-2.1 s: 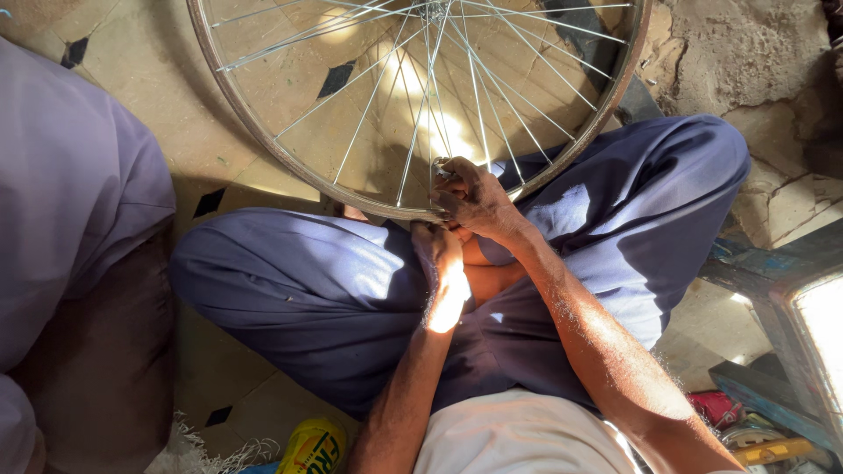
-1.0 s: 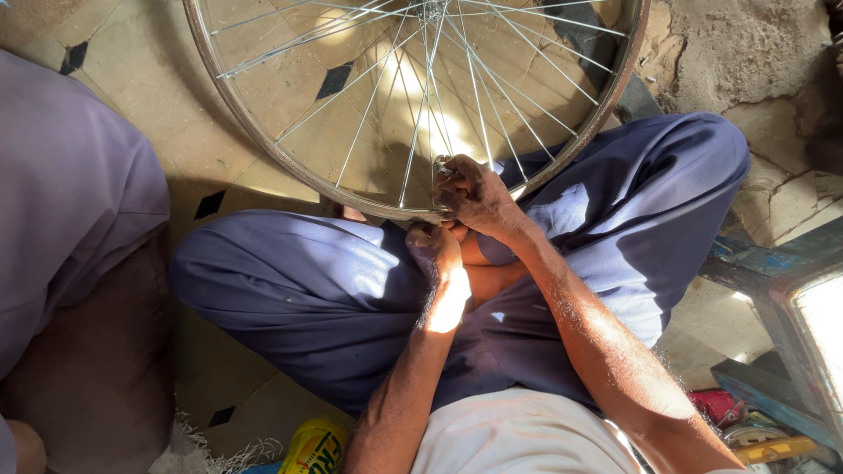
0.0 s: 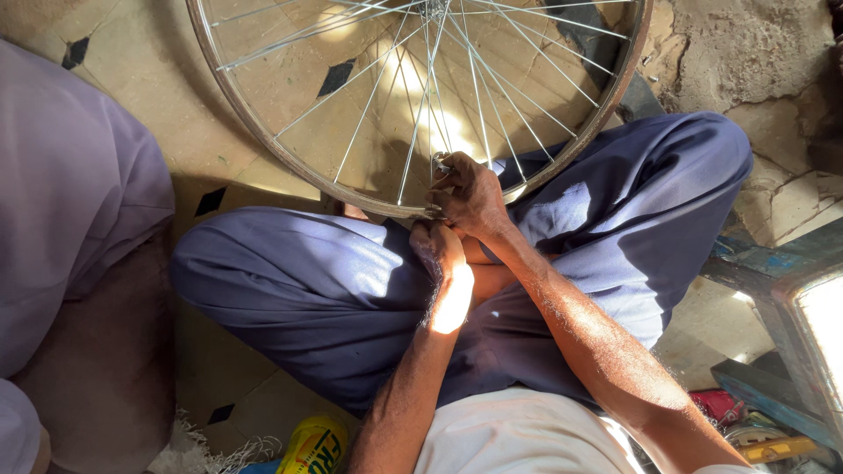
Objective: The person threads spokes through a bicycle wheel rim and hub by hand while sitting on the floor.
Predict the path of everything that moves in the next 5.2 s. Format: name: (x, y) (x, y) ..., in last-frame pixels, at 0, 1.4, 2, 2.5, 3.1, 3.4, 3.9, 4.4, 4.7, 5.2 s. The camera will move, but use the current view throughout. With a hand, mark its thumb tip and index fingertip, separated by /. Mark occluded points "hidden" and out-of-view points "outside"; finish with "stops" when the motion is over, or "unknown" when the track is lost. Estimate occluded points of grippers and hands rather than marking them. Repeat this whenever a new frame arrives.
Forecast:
spoked metal bicycle wheel: (432, 5) (431, 4) (435, 4) outside outside outside outside outside outside outside
ring-shaped metal spoke wrench: (441, 162) (443, 159) (445, 159) (446, 165) (462, 136) (459, 137) (448, 161) (451, 157) (452, 159) (495, 137)
thin steel spoke: hidden hidden hidden hidden hidden hidden (422, 83) (429, 86) (426, 77) (394, 67)
left hand: (443, 218)/(440, 207) (443, 222)/(447, 212) (443, 215)/(447, 209) (390, 160)/(386, 154) (425, 140)/(423, 135) (394, 125)/(399, 128) (419, 125)/(418, 128) (425, 162)/(430, 162) (413, 148)/(422, 150) (358, 134)/(362, 142)
right hand: (431, 197)/(439, 168) (435, 191)/(440, 163) (437, 194)/(443, 162) (440, 194)/(447, 165) (443, 164)/(461, 138) (439, 163)/(449, 152) (448, 198)/(450, 175) (443, 191)/(450, 171) (452, 190)/(447, 162) (481, 160)/(490, 138)

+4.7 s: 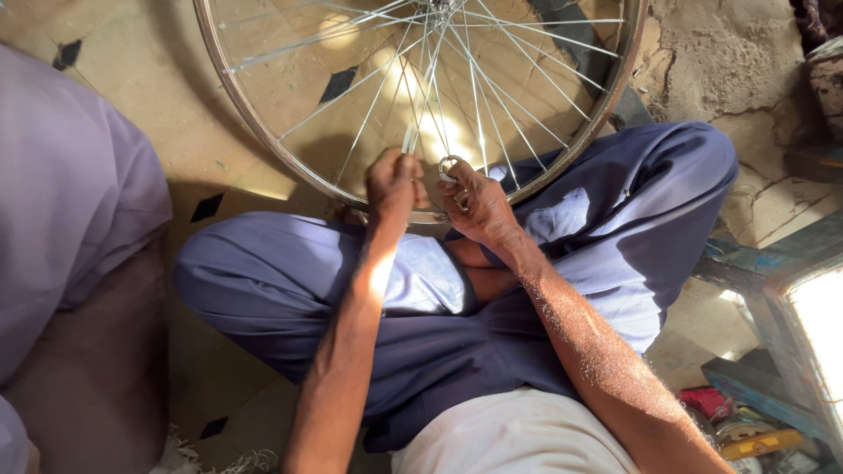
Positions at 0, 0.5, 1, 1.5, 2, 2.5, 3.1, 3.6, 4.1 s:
spoked metal bicycle wheel: (440, 11) outside outside outside outside outside (446, 6) outside outside
ring-shaped metal spoke wrench: (449, 169) (490, 148) (518, 101) (490, 137) (482, 144) (423, 191) (422, 184) (427, 187) (435, 174)
thin steel spoke: (423, 90) (393, 80) (366, 78) hidden hidden hidden hidden hidden hidden
left hand: (410, 158)/(419, 160) (358, 143)/(361, 152) (328, 138)/(302, 112) (452, 180)/(446, 157) (428, 193)/(438, 155) (381, 155)/(368, 141) (402, 165)/(389, 153) (402, 186)/(405, 169) (423, 178)/(419, 165)
right hand: (449, 198)/(444, 171) (476, 169)/(484, 148) (478, 138)/(514, 104) (460, 165)/(482, 141) (468, 169)/(484, 151) (436, 205)/(417, 186) (430, 212)/(422, 189) (449, 182)/(429, 186) (456, 171)/(447, 170)

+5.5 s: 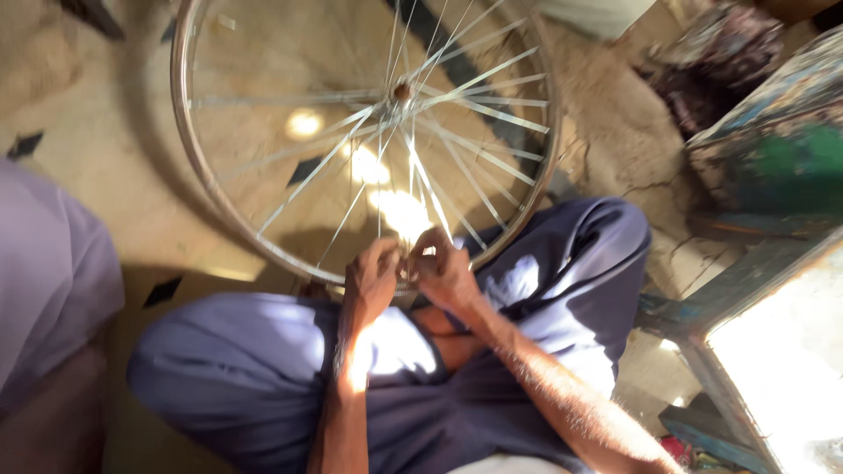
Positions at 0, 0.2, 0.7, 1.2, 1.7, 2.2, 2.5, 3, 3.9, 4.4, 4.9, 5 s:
right hand: (410, 261)/(413, 248) (409, 265)/(414, 242) (399, 269)/(399, 260) (394, 267)/(390, 253) (402, 248)/(401, 245) (406, 264)/(403, 257) (404, 268)/(407, 257) (407, 247)/(415, 253) (406, 244)/(406, 238) (412, 237)/(409, 247) stops

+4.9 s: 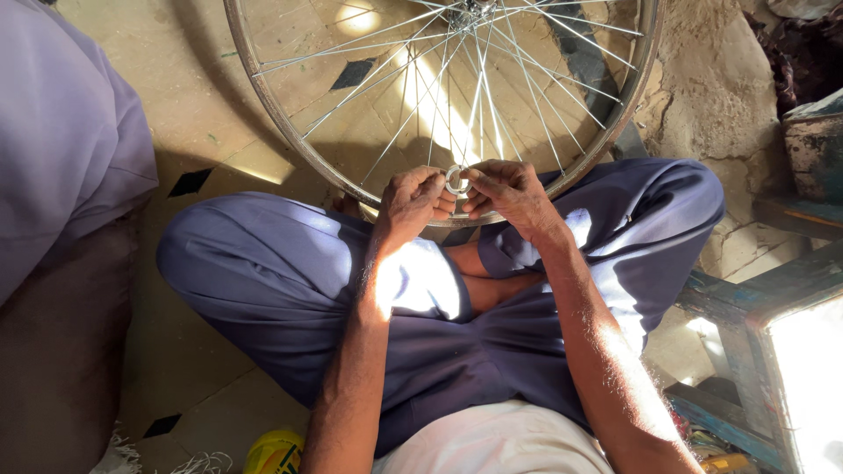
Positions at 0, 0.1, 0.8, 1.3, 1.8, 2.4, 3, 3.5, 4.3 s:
spoked metal bicycle wheel: (469, 13) (469, 13) (469, 13) (469, 13) (469, 13) (469, 13) (469, 13) (469, 13) (488, 2)
ring-shaped metal spoke wrench: (457, 180) (456, 180) (455, 180) (458, 183) (468, 186) (457, 183) (456, 198) (448, 196) (441, 205)
left hand: (441, 175)/(450, 179) (442, 174)/(448, 176) (442, 177)/(447, 167) (444, 194)/(445, 160) (453, 198)/(456, 182) (448, 178)/(450, 171) (447, 188)/(449, 190) (434, 197)/(432, 183) (450, 219)/(441, 202)
right hand: (472, 173)/(462, 178) (473, 173)/(463, 179) (474, 180)/(462, 184) (472, 191)/(463, 167) (472, 181)/(466, 168) (456, 175)/(458, 167) (462, 199)/(463, 187) (448, 198)/(458, 186) (449, 203)/(463, 178)

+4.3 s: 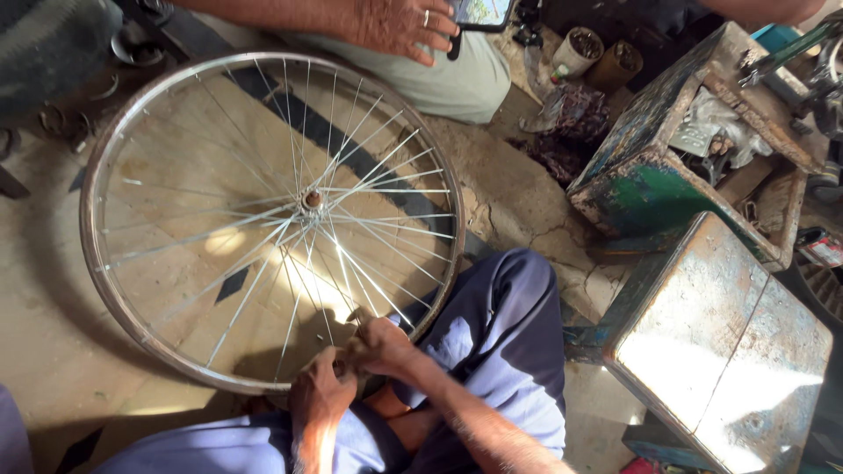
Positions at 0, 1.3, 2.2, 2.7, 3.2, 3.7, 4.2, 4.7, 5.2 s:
spoked metal bicycle wheel: (311, 211) (306, 229) (312, 222) (308, 220) (310, 219) (304, 225) (311, 220) (319, 214) (321, 215)
ring-shaped metal spoke wrench: (345, 361) (357, 359) (353, 363) (346, 360) (354, 355) (358, 355) (350, 357) (358, 356) (373, 328)
left hand: (356, 369)/(344, 358) (349, 400)/(323, 346) (339, 398)/(325, 362) (343, 394)/(328, 362) (355, 383)/(334, 356) (349, 390)/(330, 361) (347, 389)/(329, 348) (359, 381)/(342, 356) (361, 387)/(348, 362)
right hand: (351, 355)/(356, 329) (349, 367)/(361, 357) (346, 372)/(341, 362) (339, 361)/(338, 334) (350, 347)/(351, 350) (349, 346)/(346, 341) (338, 360)/(359, 352) (356, 357)/(351, 342) (367, 334)/(365, 323)

